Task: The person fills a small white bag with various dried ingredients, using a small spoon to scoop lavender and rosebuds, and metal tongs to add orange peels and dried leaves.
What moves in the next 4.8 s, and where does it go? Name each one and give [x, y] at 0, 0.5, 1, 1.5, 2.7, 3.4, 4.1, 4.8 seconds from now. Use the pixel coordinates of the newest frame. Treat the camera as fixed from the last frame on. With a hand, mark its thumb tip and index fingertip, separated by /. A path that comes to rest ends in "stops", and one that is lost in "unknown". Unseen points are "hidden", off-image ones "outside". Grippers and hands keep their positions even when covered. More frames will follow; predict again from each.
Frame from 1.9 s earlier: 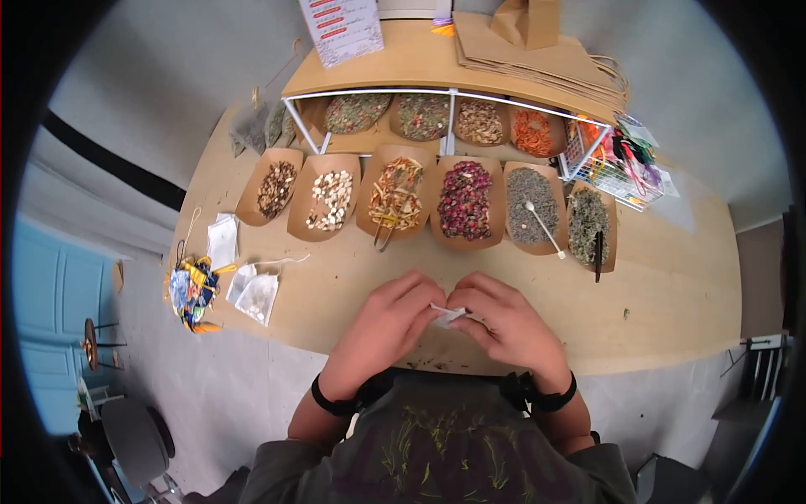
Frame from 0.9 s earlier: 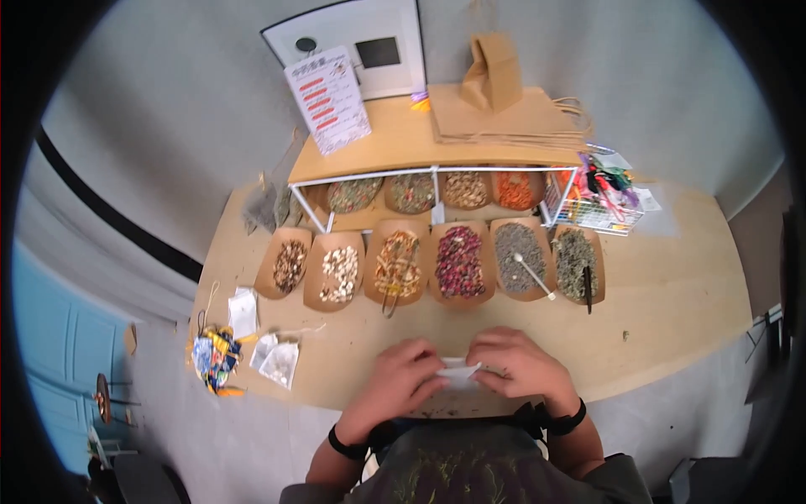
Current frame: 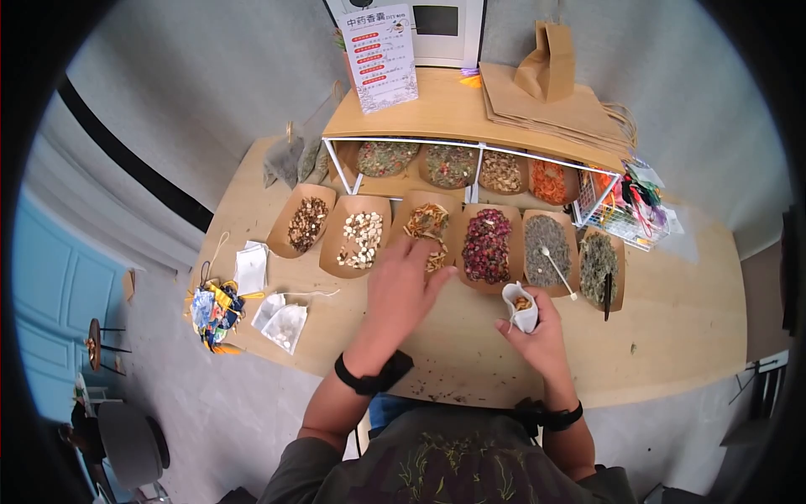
small white drawstring bag: [521, 309] [520, 280] [443, 221] [421, 223] [417, 227] [421, 215] [428, 200] [443, 214]
left hand: [450, 271]/[435, 252] [420, 253]/[406, 257] [384, 235]/[382, 242] [376, 231]/[375, 238] [383, 235]/[382, 239] [388, 236]/[386, 240] [388, 238]/[387, 242] [395, 243]/[392, 248]
right hand: [496, 324]/[512, 297] [511, 297]/[524, 265] [475, 223]/[456, 197] [449, 211]/[433, 194] [434, 230]/[420, 209] [424, 208]/[423, 196] [436, 187]/[441, 182] [459, 203]/[462, 198]

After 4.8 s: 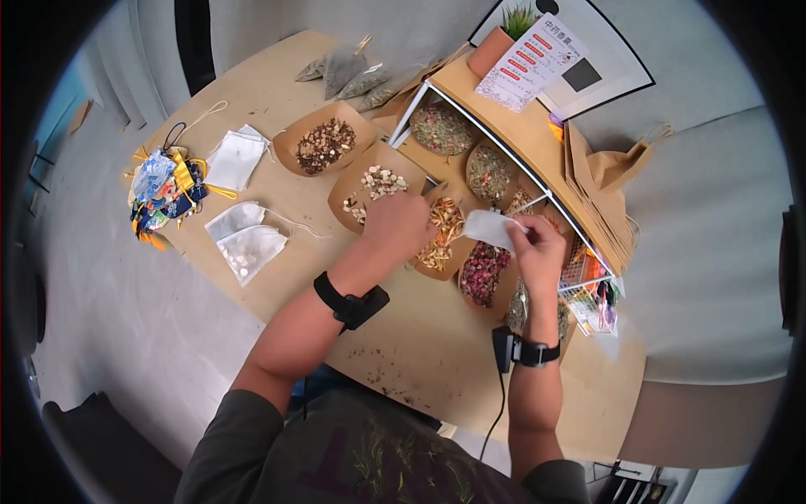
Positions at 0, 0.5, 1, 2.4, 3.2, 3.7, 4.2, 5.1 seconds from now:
small white drawstring bag: [490, 228] [525, 272] [510, 286] [240, 168] stops
small white drawstring bag: [252, 252] [252, 252] [252, 252] [345, 295] [481, 382] [470, 380] [463, 375] [541, 322]
metal tongs: [435, 195] hidden hidden hidden [428, 254] stops
left hand: [423, 224]/[414, 226] [433, 242]/[419, 238] [511, 298]/[515, 291] [340, 296]/[339, 285] [453, 377]/[459, 370] [434, 375]/[443, 365] [424, 371]/[433, 364] [498, 352]/[495, 333]
right hand: [505, 227]/[508, 224] [546, 292]/[550, 285] [512, 339]/[524, 322] [480, 374]/[485, 364] [478, 376]/[484, 374] [468, 383]/[459, 372] [461, 380]/[446, 369] [472, 358]/[510, 290]

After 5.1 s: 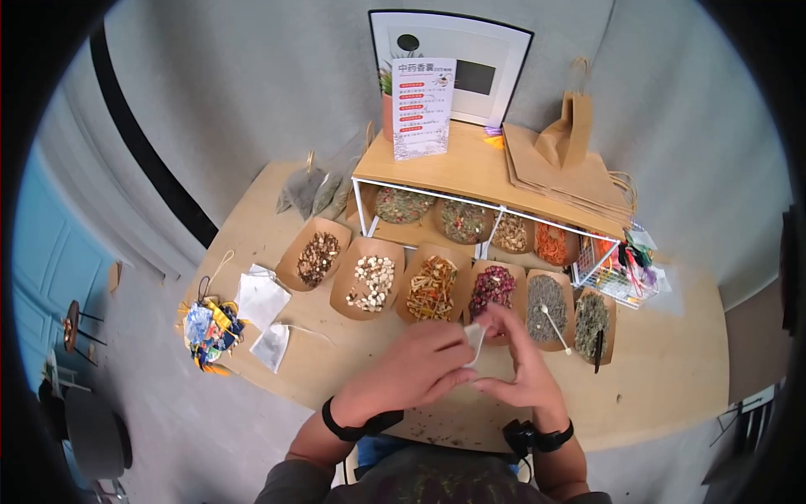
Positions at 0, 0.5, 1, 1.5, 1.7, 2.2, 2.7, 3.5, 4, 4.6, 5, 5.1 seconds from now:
small white drawstring bag: [472, 344] [422, 296] [378, 270] [366, 259] [376, 264] [375, 279] [260, 289] stops
small white drawstring bag: [270, 346] [270, 346] [270, 346] [270, 346] [270, 346] [270, 346] [270, 346] [421, 379] [443, 382] [441, 394] [449, 393] [441, 388]
left hand: [474, 379]/[461, 364] [405, 292]/[390, 287] [329, 264]/[322, 269] [332, 264]/[325, 269] [336, 264]/[329, 269] [367, 286]/[367, 265] [254, 293]/[237, 276] [411, 390]/[394, 381] [434, 374]/[432, 364] [434, 384]/[441, 379] [438, 404]/[436, 391] [436, 400]/[430, 385]
right hand: [466, 390]/[475, 320] [412, 321]/[409, 283] [392, 264]/[382, 254] [373, 253]/[370, 245] [394, 266]/[385, 253] [372, 328]/[380, 262] [492, 406]/[493, 361] [436, 387]/[438, 363] [465, 379]/[473, 373] [472, 398]/[454, 385] [479, 396]/[463, 385] [476, 396]/[461, 384]

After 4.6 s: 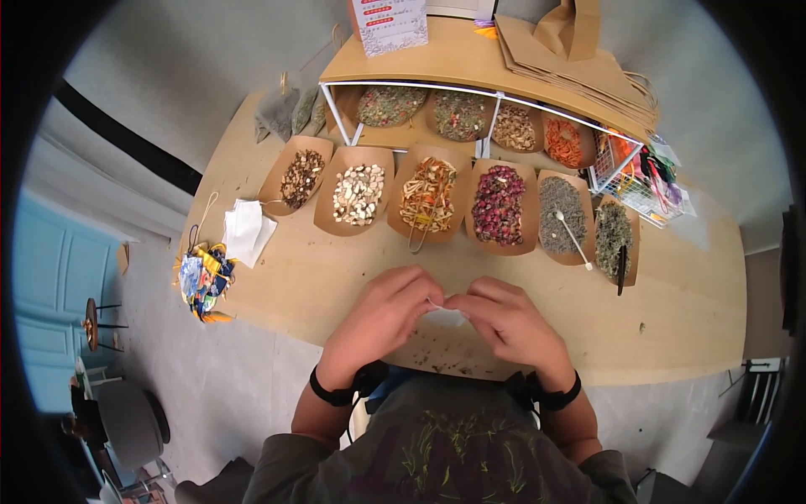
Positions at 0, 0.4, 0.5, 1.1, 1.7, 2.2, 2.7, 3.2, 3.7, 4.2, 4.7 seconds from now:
small white drawstring bag: [443, 316] [452, 316] [442, 310] [402, 281] [321, 198] [281, 157] [265, 170] [279, 177] [262, 166] [313, 205] [322, 302]
left hand: [430, 306]/[437, 299] [436, 330]/[433, 314] [432, 325]/[425, 307] [420, 273]/[410, 264] [384, 187]/[371, 185] [260, 168]/[261, 177] [245, 181]/[247, 189] [254, 178]/[254, 186] [265, 178]/[264, 184] [338, 202]/[339, 177] [336, 290]/[334, 263]
right hand: [477, 321]/[453, 305] [485, 318]/[466, 306] [482, 319]/[462, 304] [450, 276]/[441, 256] [369, 236]/[366, 189] [326, 166]/[317, 144] [295, 146]/[287, 143] [305, 150]/[300, 143] [311, 163]/[307, 144] [353, 223]/[376, 179] [478, 334]/[478, 288]

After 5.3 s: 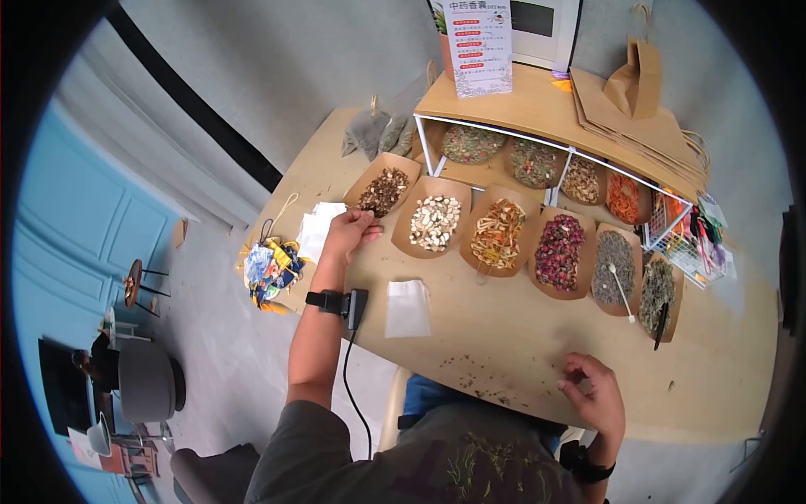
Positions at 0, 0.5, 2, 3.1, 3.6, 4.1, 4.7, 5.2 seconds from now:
small white drawstring bag: [319, 227] [319, 227] [429, 275] hidden hidden hidden hidden hidden
small white drawstring bag: [407, 309] [407, 309] [407, 309] [464, 325] [533, 339] [541, 347] [531, 346] [530, 340]
paper tray of dark brown dried herbs: [383, 190] [383, 191] [549, 341] [554, 340] [557, 332] stops
left hand: [370, 215]/[371, 215] [361, 228]/[365, 217] [412, 282]/[407, 273] [438, 316]/[438, 293] [507, 344]/[512, 318] [509, 357]/[526, 333] [502, 355]/[511, 344] [504, 352]/[513, 342]
right hand: [561, 387]/[567, 361] [562, 386]/[567, 362] [595, 354]/[586, 343] [599, 354]/[602, 341] [594, 356]/[599, 348] [530, 366]/[531, 352] [533, 377]/[530, 356] [542, 367]/[546, 329]

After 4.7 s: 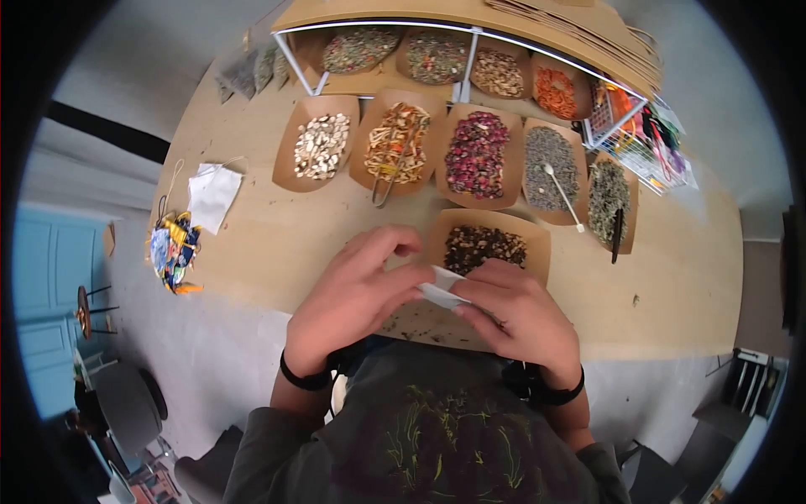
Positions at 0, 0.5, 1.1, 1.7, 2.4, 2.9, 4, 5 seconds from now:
small white drawstring bag: [442, 289] [438, 283] [400, 282] [413, 287] [409, 238] [416, 232] [417, 230] [417, 240]
small white spoon: [564, 197] [564, 197] [564, 197] [564, 197] [564, 197] [567, 179] [524, 251] [493, 244]
left hand: [413, 297]/[421, 282] [415, 294]/[422, 280] [400, 289]/[393, 275] [396, 309]/[397, 295] [388, 231]/[396, 218] [406, 234]/[411, 222] [418, 224]/[424, 214] [426, 236]/[426, 227]
right hand: [461, 318]/[451, 293] [469, 307]/[463, 258] [428, 292]/[418, 267] [437, 307]/[432, 290] [544, 211]/[549, 199] [579, 202]/[582, 200] [553, 260]/[553, 254] [523, 253]/[522, 247]

